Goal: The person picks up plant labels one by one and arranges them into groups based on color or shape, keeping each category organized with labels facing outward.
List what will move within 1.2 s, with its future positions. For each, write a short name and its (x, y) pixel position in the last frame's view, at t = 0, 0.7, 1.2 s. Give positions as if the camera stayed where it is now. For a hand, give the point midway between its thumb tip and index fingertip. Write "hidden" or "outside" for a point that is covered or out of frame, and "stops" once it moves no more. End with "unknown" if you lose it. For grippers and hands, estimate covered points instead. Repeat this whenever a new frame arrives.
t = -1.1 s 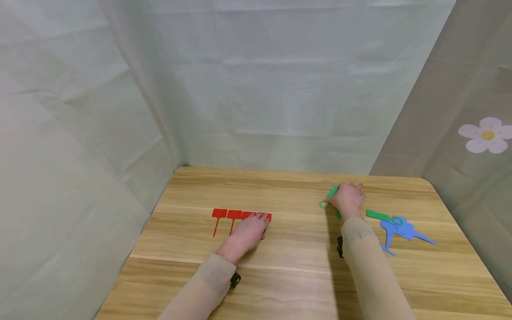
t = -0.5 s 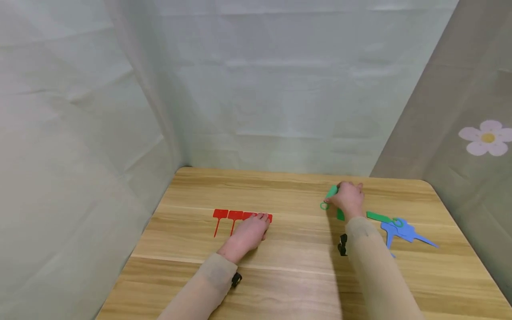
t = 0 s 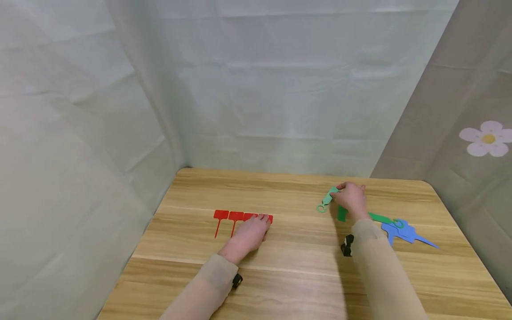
green ring-ended plant label: (328, 199) (314, 194) (296, 206)
right hand: (327, 192) (319, 186) (298, 196)

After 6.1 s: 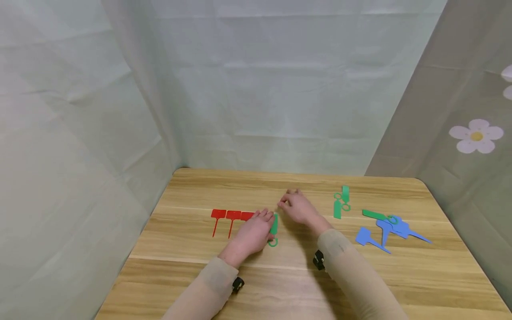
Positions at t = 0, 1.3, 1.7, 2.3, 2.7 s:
right hand: (271, 204) (296, 198) (323, 193) (340, 192) (338, 193)

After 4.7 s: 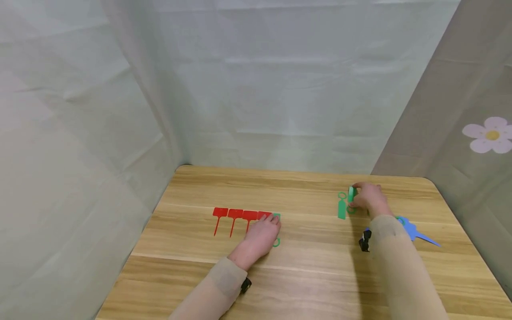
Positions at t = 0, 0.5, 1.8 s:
green ring-ended plant label: (351, 197) (356, 204) (325, 208)
right hand: (345, 195) (350, 200) (323, 196)

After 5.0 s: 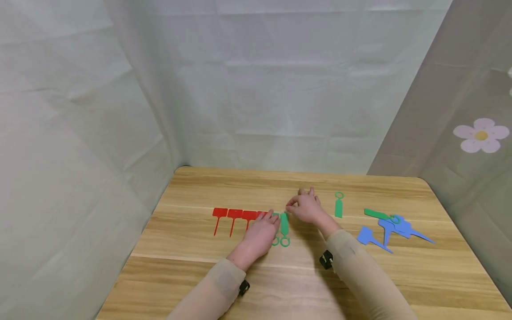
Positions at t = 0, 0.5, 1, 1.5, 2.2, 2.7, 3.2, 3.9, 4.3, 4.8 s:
left hand: (267, 228) (273, 227) (279, 231) (279, 232) unknown
right hand: (278, 208) (281, 206) (286, 203) (290, 202) (316, 197) (331, 211) (331, 216) (332, 215) (334, 214) (336, 214)

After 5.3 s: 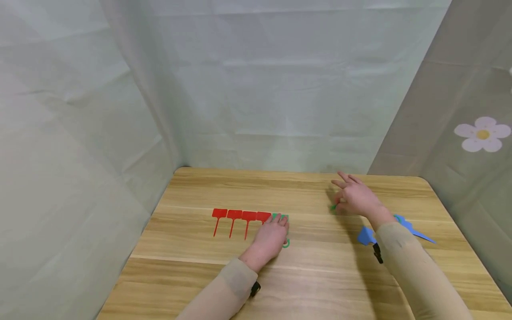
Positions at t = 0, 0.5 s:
green ring-ended plant label: (334, 205) (331, 194)
right hand: (329, 210) (320, 191)

